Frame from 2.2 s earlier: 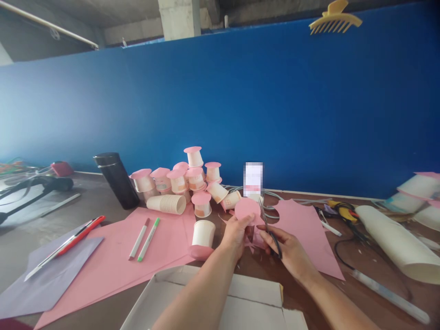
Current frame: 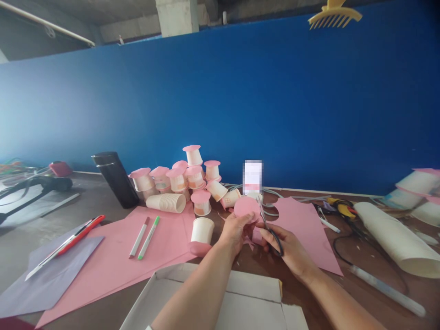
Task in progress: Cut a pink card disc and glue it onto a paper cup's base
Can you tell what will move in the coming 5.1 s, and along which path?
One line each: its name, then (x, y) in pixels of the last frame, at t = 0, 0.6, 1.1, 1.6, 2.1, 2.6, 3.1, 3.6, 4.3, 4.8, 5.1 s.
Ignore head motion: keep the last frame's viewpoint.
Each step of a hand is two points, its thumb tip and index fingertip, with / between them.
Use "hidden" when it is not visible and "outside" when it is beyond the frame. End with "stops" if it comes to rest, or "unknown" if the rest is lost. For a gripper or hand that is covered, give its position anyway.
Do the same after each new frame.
black-handled scissors: (266, 226) (266, 225) (267, 226) (267, 225) (267, 225) (275, 222) (286, 223) (280, 213) (259, 228) stops
left hand: (255, 211)/(251, 209) (253, 211)/(248, 210) (254, 211)/(250, 209) (254, 212)/(251, 209) (255, 212)/(251, 209) (248, 208)/(243, 206) (249, 212)/(244, 209) (246, 208)/(242, 211) (248, 206)/(243, 211) stops
right hand: (261, 228)/(255, 227) (263, 228)/(256, 224) (263, 228)/(256, 224) (263, 227)/(255, 225) (262, 228)/(256, 225) (267, 225)/(269, 220) (282, 232)/(291, 231) (276, 220)/(279, 214) (255, 234)/(252, 229) stops

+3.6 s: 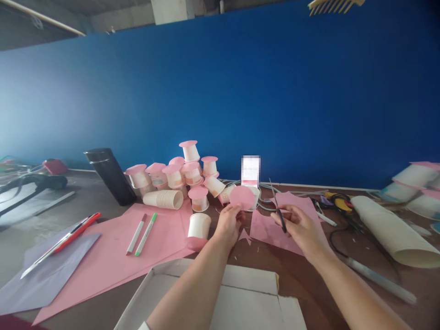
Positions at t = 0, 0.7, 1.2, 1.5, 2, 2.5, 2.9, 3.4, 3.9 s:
black-handled scissors: (278, 208) (256, 223) (258, 222) (257, 223) (257, 223) (257, 223) (258, 223) (258, 224) (257, 229)
pink card disc: (242, 198) (243, 197) (246, 198) (245, 198) (244, 198) (244, 199) (244, 200) (243, 201) (232, 194)
right hand: (273, 215)/(276, 209) (252, 229)/(249, 224) (254, 228)/(250, 221) (254, 228)/(250, 221) (254, 229)/(250, 222) (253, 229)/(249, 222) (253, 229)/(250, 223) (252, 230)/(250, 223) (250, 231)/(248, 226)

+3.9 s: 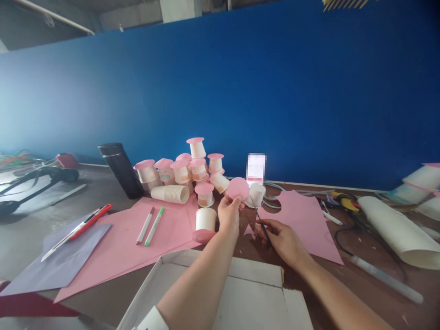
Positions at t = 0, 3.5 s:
pink card disc: (238, 190) outside
left hand: (243, 194)/(238, 199) outside

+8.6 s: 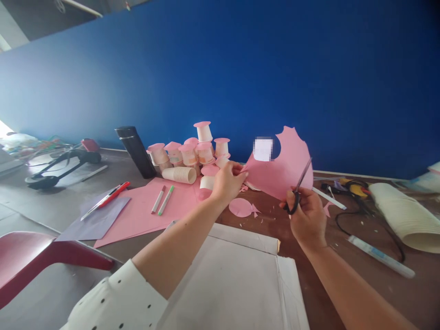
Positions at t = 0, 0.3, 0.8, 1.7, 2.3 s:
black-handled scissors: (296, 191) (278, 196) (263, 207) (268, 200) (260, 196)
pink card sheet with cut edge: (283, 170) (281, 137) (263, 145) (266, 178) (269, 186)
left hand: (249, 173)/(244, 171) (239, 163)/(235, 170) (244, 166)/(238, 172) (254, 178)/(244, 185) (249, 193)/(237, 198)
right hand: (288, 192)/(292, 188) (271, 203)/(272, 195) (257, 211)/(253, 202) (263, 205)/(258, 201) (257, 211)/(256, 206)

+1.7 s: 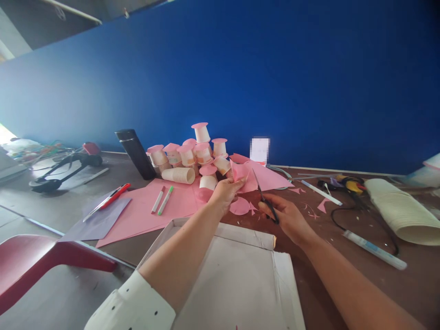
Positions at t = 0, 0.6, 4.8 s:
pink card sheet with cut edge: (261, 176) (266, 184) (237, 195)
left hand: (250, 176)/(240, 184) (245, 191)/(233, 196) (84, 288)/(85, 275)

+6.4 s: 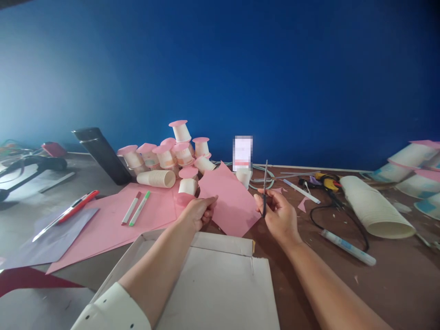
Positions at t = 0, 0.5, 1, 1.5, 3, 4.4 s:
black-handled scissors: (265, 193) (287, 185) (288, 191) (301, 189) (293, 187) (284, 188)
pink card disc: hidden (215, 205) (215, 205) (215, 205) (223, 201) (248, 187)
pink card sheet with cut edge: (230, 200) (223, 124) (263, 168) (263, 172) (312, 184) (312, 184)
left hand: (218, 195)/(212, 205) (209, 143)/(203, 159) (241, 178)/(242, 185) (245, 179)/(242, 188) (226, 199)/(222, 197) (248, 195)/(245, 190)
right hand: (255, 197)/(258, 191) (278, 184)/(275, 185) (295, 182)/(284, 183) (288, 184)/(292, 186) (277, 187)/(284, 184) (268, 188)/(281, 189)

